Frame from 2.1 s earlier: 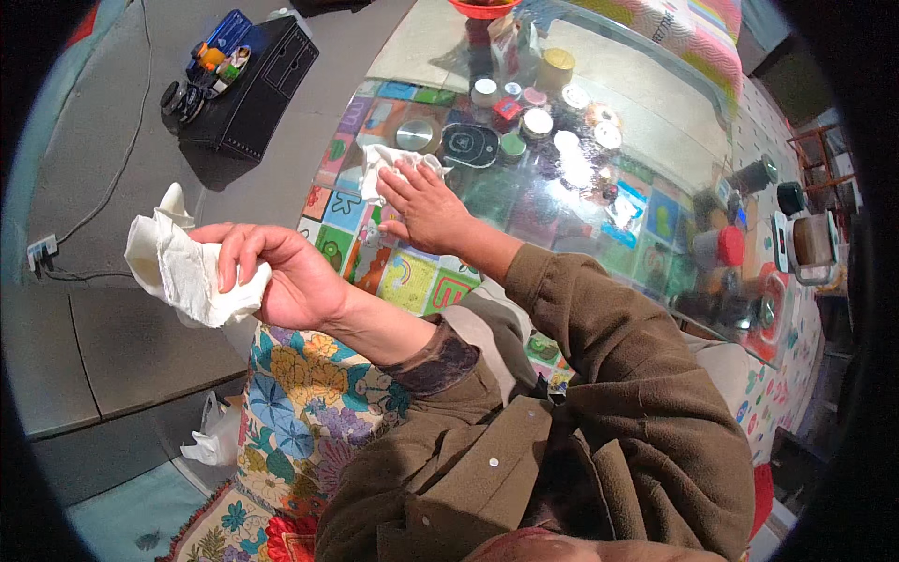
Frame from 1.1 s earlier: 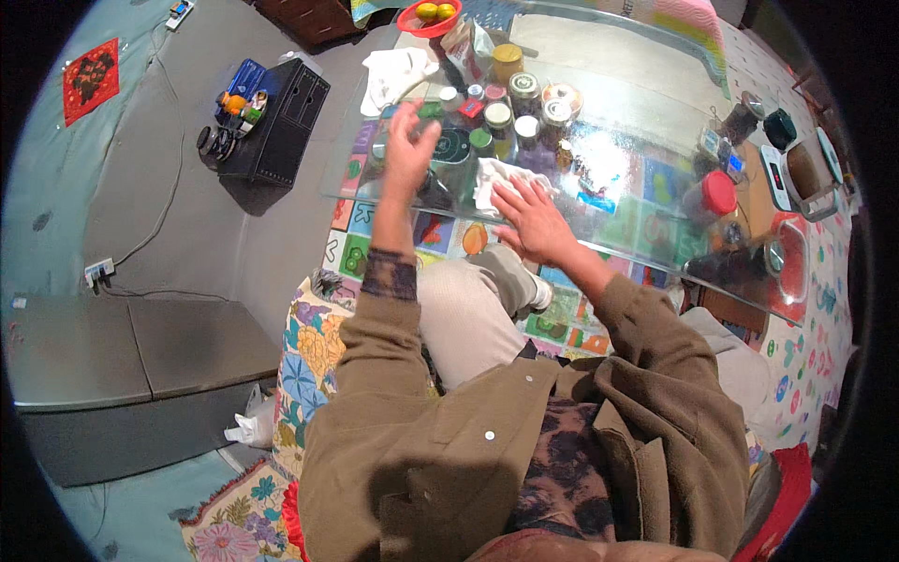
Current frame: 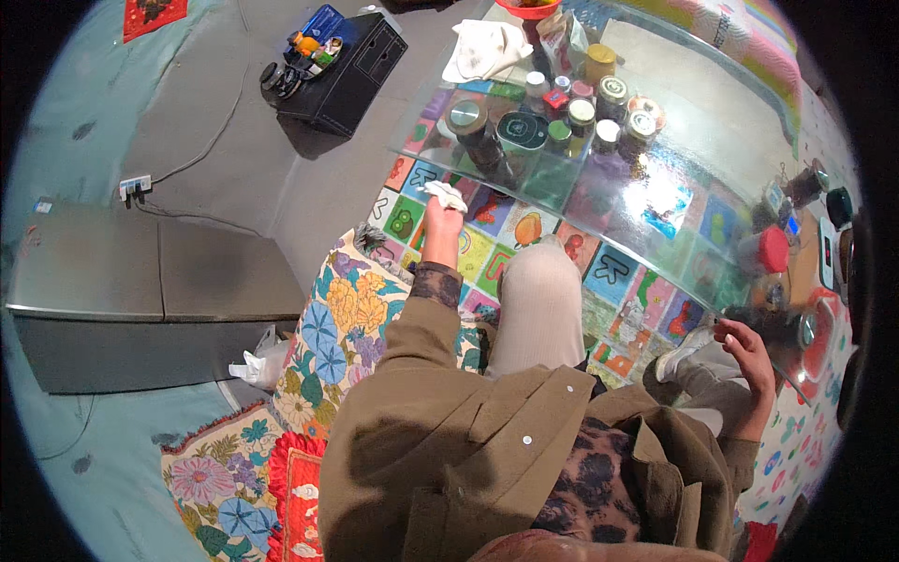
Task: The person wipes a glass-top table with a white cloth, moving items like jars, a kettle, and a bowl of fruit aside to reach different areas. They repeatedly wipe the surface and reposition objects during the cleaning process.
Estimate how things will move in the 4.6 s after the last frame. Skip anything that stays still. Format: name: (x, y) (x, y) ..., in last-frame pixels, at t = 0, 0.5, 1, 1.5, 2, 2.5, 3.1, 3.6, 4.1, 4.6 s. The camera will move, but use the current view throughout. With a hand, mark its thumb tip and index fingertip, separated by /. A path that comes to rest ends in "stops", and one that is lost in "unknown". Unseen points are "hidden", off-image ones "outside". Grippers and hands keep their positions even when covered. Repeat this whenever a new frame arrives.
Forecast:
crumpled white wipe: (445, 195) (415, 137) (442, 162) (512, 199) (513, 217) (600, 297) (618, 218) (562, 121) (555, 156) (628, 187)
left hand: (435, 185)/(434, 193) (401, 142)/(405, 125) (427, 169)/(435, 150) (494, 199)/(508, 181) (484, 217)/(514, 197) (590, 258)/(581, 244) (602, 377)/(602, 372) (601, 384)/(608, 380) (600, 382)/(601, 396) (596, 405)/(595, 398)
right hand: (727, 339)/(722, 324) (715, 361)/(709, 349) (700, 355)/(699, 341) (698, 355)/(697, 335) (663, 330)/(654, 309) (627, 282)/(597, 269) (637, 214)/(613, 192) (587, 120)/(571, 102) (587, 148)/(565, 132) (664, 188)/(645, 166)

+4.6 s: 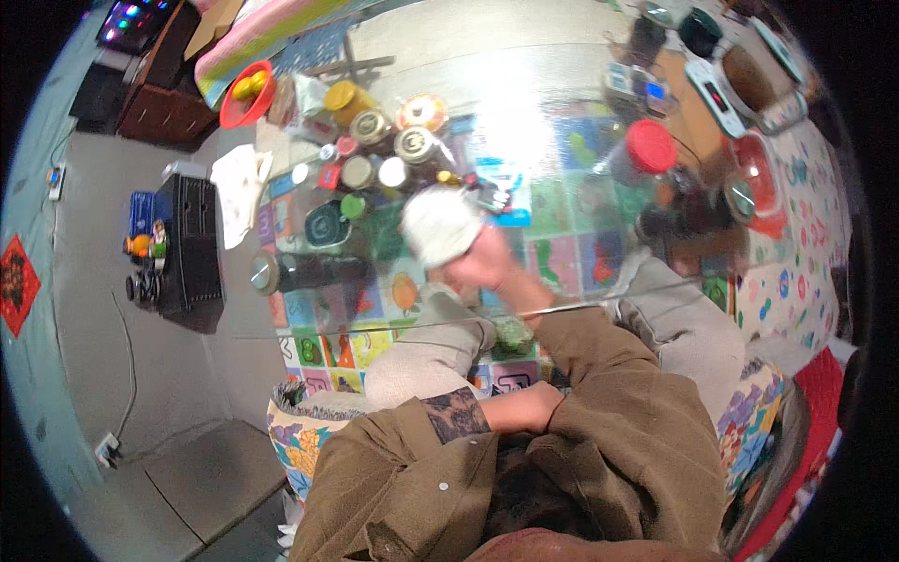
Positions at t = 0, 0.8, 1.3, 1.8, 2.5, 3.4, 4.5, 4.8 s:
crumpled white wipe: (441, 225) (531, 318) (659, 222) (646, 195) (663, 149) (539, 55) (409, 138) (625, 95)
left hand: (553, 426)/(550, 417) (549, 393)/(550, 384) (486, 298)/(463, 249) (411, 264)/(369, 232) (424, 233)/(388, 209) (452, 203)/(438, 184) (494, 221)/(492, 202) (505, 232)/(505, 213)
right hand: (480, 192)/(445, 186) (550, 293)/(516, 288) (626, 237)/(641, 206) (622, 209)/(624, 178) (642, 159)/(646, 132) (525, 70)/(527, 56) (419, 161)/(398, 138) (613, 111)/(614, 84)

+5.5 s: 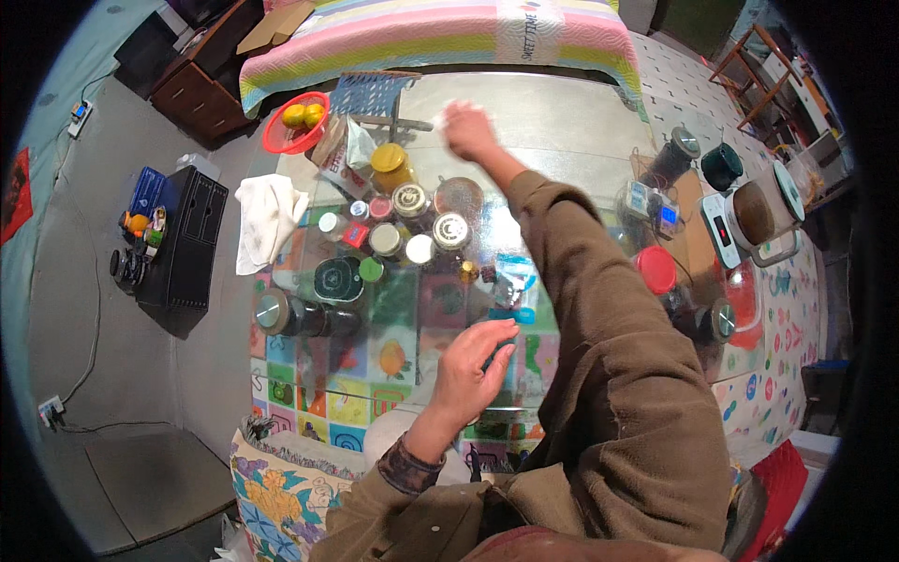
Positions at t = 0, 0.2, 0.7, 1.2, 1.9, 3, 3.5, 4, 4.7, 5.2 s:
crumpled white wipe: (461, 119) (412, 180) (645, 137) (404, 124) (665, 134) (629, 92) (631, 99) (432, 78) (613, 80) (404, 85)
left hand: (510, 350)/(514, 331) (501, 345)/(505, 328) (516, 383)/(527, 361) (502, 368)/(506, 345) (501, 384)/(510, 359) (465, 381)/(468, 352) (478, 393)/(482, 366) (474, 387)/(476, 358) (450, 355)/(446, 349) (455, 371)/(457, 348)
right hand: (453, 130)/(456, 117) (420, 195)/(406, 173) (634, 143)/(642, 133) (415, 129)/(413, 117) (655, 135)/(662, 129) (626, 91)/(633, 92) (625, 103)/(635, 102) (436, 88)/(440, 78) (601, 73)/(615, 76) (397, 100)/(413, 86)

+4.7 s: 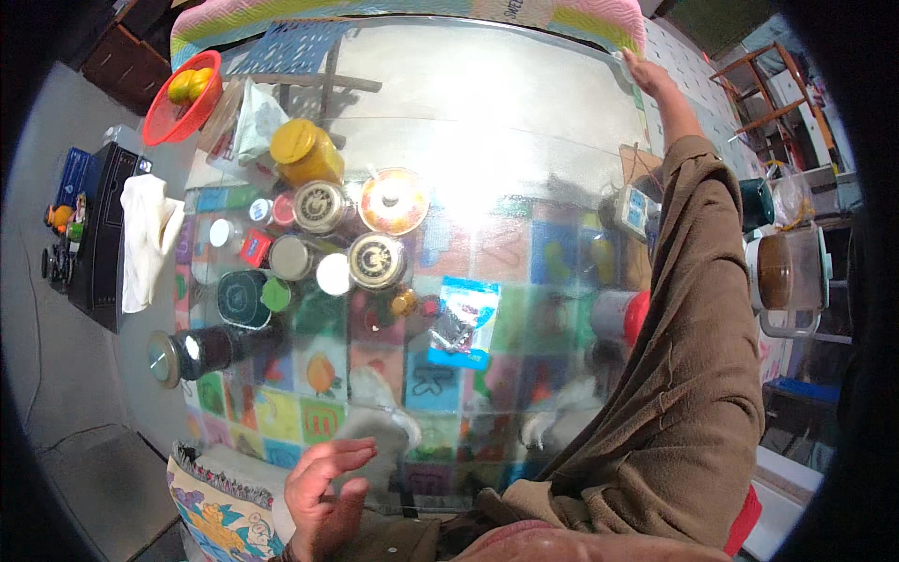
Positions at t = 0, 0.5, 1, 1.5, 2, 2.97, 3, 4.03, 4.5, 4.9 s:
crumpled white wipe: (624, 58) (332, 33) (630, 70) (658, 203) (662, 170) (697, 224) (693, 225) (554, 394) (504, 425) (672, 334)
left hand: (364, 479)/(361, 456) (370, 512)/(372, 481) (341, 493)/(342, 478) (371, 458)/(377, 449) (391, 434)/(398, 423) (354, 422)/(360, 412) (351, 418)/(357, 407) (375, 476)/(370, 468) (371, 476)/(352, 473) (396, 502)/(391, 498)
right hand: (612, 46)/(625, 54) (325, 54)/(351, 34) (609, 71)/(623, 72) (621, 211)/(642, 178) (635, 181)/(651, 160) (681, 220)/(687, 203) (669, 220)/(676, 203) (529, 377)/(542, 349) (503, 407)/(498, 377) (672, 324)/(682, 304)

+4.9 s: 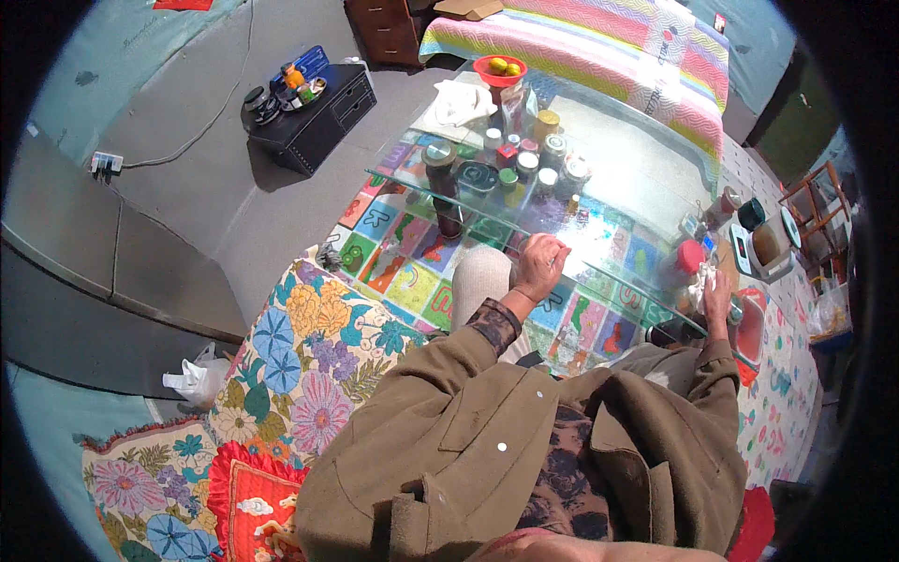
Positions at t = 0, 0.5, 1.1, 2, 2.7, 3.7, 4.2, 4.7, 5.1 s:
cream stained cloth: (461, 104) (461, 104) (459, 99) (347, 173) (281, 230) (225, 109) (237, 61) (275, 68) (283, 54)
left hand: (566, 251)/(562, 250) (530, 183)/(529, 178) (451, 122)/(455, 110) (339, 195)/(341, 209) (282, 248)/(286, 253) (222, 130)/(226, 131) (237, 76)/(236, 78) (277, 82)/(279, 88) (309, 38)/(310, 42)
right hand: (706, 278)/(713, 272) (676, 308)/(672, 318) (570, 399)/(567, 395) (630, 363)/(629, 376) (614, 230)/(617, 244) (461, 166)/(468, 170) (463, 104)/(465, 105) (423, 71)/(426, 71) (398, 14)/(403, 24)

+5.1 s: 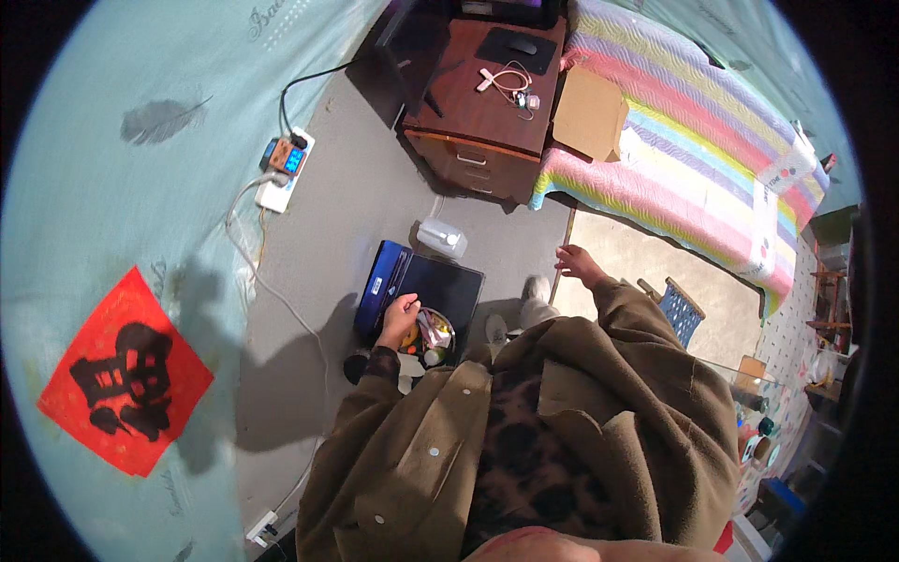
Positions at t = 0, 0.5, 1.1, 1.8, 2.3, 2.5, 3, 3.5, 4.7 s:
brown wooden drawer: (472, 156) (470, 158) (461, 173) (450, 207) (467, 208) stops
clean white folded cloth: hidden hidden hidden hidden hidden hidden (497, 185) (537, 196) (641, 496)
left hand: (418, 305)/(415, 298) (444, 327)/(440, 324) (435, 316)/(435, 315) (468, 215)/(469, 189) (465, 211)/(467, 205) (483, 215)/(473, 210) (488, 198)/(486, 198) (523, 199)/(533, 183) (658, 482)/(652, 481)
right hand: (557, 248)/(557, 250) (528, 174)/(538, 165) (519, 210)/(531, 206) (515, 257)/(519, 252) (529, 265)/(528, 267) (520, 246)/(522, 245) (516, 262)/(517, 263) (552, 225)/(549, 219) (630, 520)/(629, 519)

